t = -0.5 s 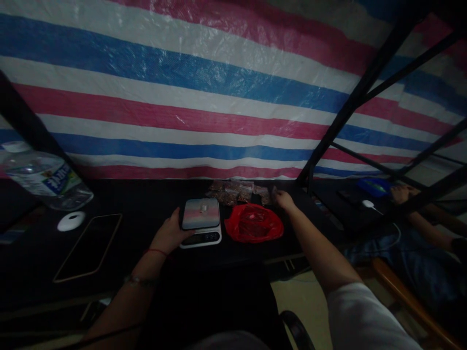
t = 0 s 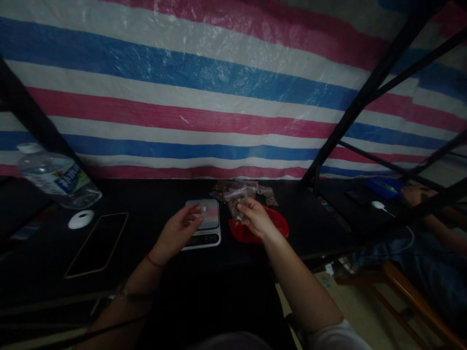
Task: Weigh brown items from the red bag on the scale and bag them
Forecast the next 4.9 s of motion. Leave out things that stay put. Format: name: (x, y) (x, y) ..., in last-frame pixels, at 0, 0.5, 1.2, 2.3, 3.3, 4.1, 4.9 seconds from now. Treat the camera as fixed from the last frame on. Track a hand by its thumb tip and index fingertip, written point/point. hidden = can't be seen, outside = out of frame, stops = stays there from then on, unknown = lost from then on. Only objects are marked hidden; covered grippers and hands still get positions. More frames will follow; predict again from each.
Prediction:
small clear zip bag of brown items: (236, 202) (212, 238) (204, 244) (165, 237) (198, 263) (204, 252) (204, 246)
left hand: (201, 218)/(197, 205) (202, 238)/(200, 243) (205, 241)/(204, 250) (166, 233)/(171, 239) (203, 258)/(201, 265) (202, 248)/(199, 262) (202, 257)/(201, 262)
right hand: (238, 206)/(237, 204) (210, 234)/(212, 227) (201, 251)/(196, 240) (205, 328)/(201, 296) (196, 266)/(201, 262) (207, 251)/(206, 259) (209, 254)/(204, 260)

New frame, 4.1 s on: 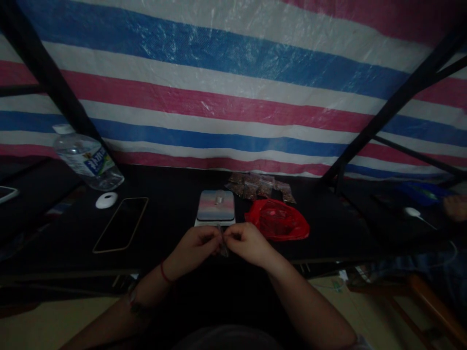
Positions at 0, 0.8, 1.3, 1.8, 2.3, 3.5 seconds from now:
small clear zip bag of brown items: (223, 243) (223, 237) (221, 235) (238, 230) (288, 210) (292, 212)
left hand: (222, 239)/(218, 252) (221, 248)/(220, 253) (218, 248)/(222, 232) (243, 247)/(242, 229) (260, 240)/(267, 232) (267, 241)/(274, 240)
right hand: (226, 242)/(224, 250) (227, 246)/(222, 251) (232, 244)/(232, 221) (242, 240)/(235, 216) (291, 204)/(281, 199) (287, 216)/(287, 208)

